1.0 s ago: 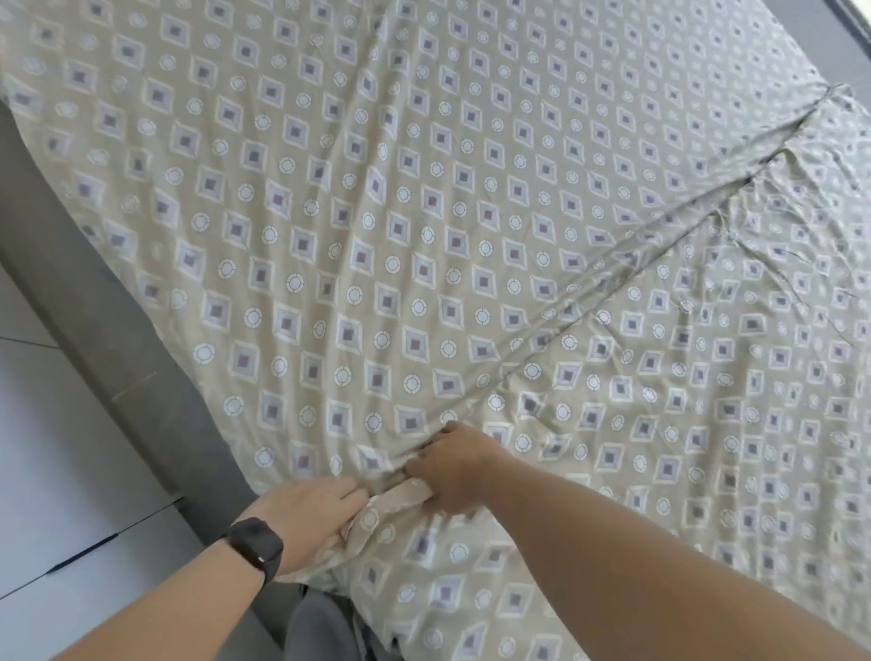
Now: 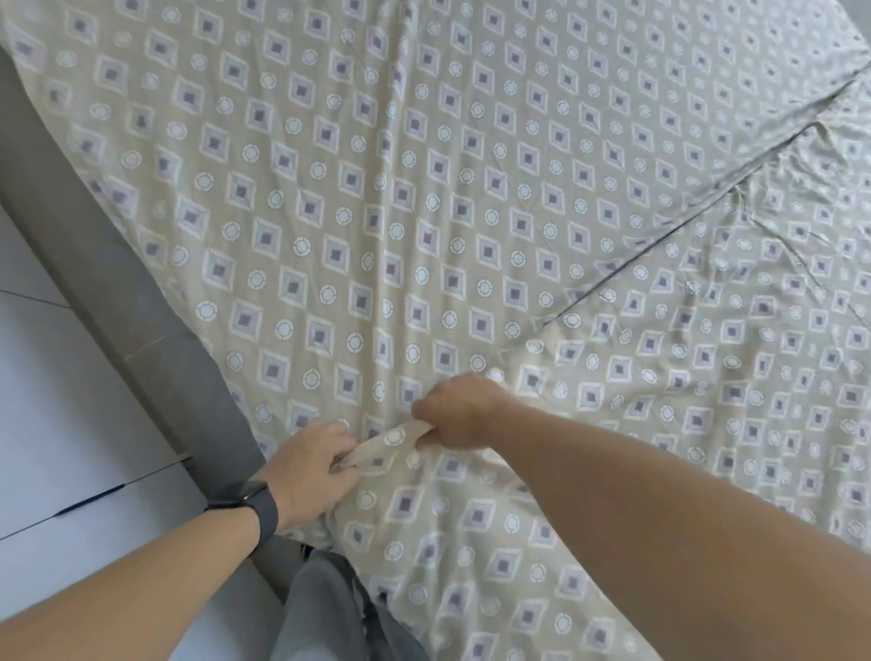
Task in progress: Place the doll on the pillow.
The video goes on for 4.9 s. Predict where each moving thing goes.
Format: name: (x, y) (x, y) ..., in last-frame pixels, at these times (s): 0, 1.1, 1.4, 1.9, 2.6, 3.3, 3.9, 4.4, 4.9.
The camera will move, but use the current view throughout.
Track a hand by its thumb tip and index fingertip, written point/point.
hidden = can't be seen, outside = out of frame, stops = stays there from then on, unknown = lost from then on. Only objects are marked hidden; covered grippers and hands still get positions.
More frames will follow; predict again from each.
beige diamond-patterned blanket: (667, 409) (629, 375) stops
left hand: (350, 466)/(335, 476) outside unknown
right hand: (416, 440)/(429, 419) outside unknown

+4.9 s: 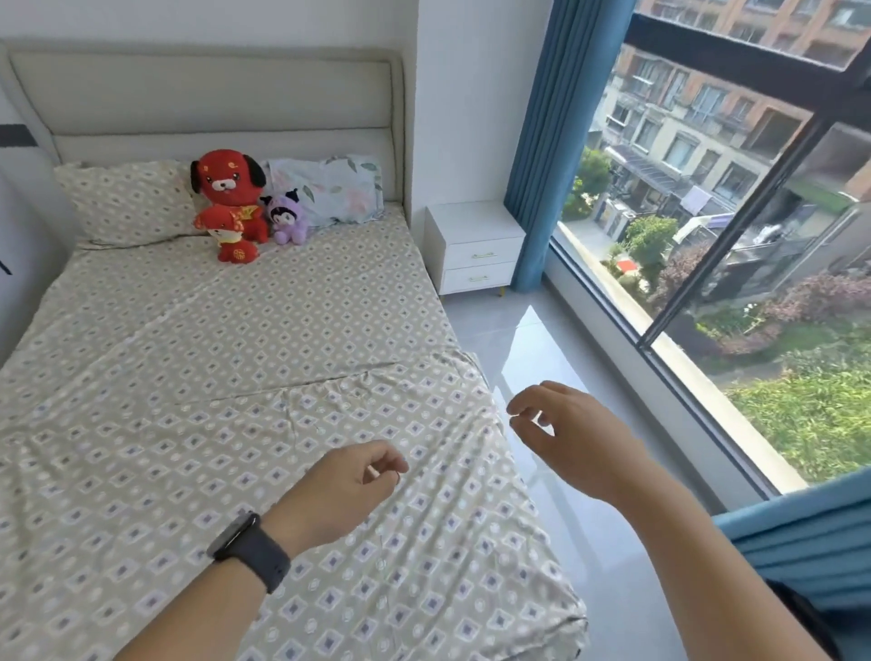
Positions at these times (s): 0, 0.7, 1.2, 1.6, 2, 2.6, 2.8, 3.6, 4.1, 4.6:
beige diamond-patterned bed sheet: (238, 313) (238, 313) (238, 313) (238, 313) (238, 313) (238, 313) (238, 313) (347, 237) stops
left hand: (397, 469)/(406, 473) (673, 353)/(679, 351) (619, 288)/(624, 286) (541, 216)/(548, 215) (501, 170)/(504, 172) (417, 170)/(420, 176) (399, 183)/(401, 186) (390, 231)/(390, 232) (389, 221)/(387, 226) (379, 218)/(374, 221)
right hand: (514, 416)/(507, 416) (722, 331)/(710, 334) (652, 252)/(644, 259) (553, 182)/(548, 189) (519, 150)/(518, 157) (429, 169)/(431, 174) (403, 187)/(406, 191) (391, 212)/(390, 215) (386, 208)/(389, 207) (390, 202)/(386, 203)

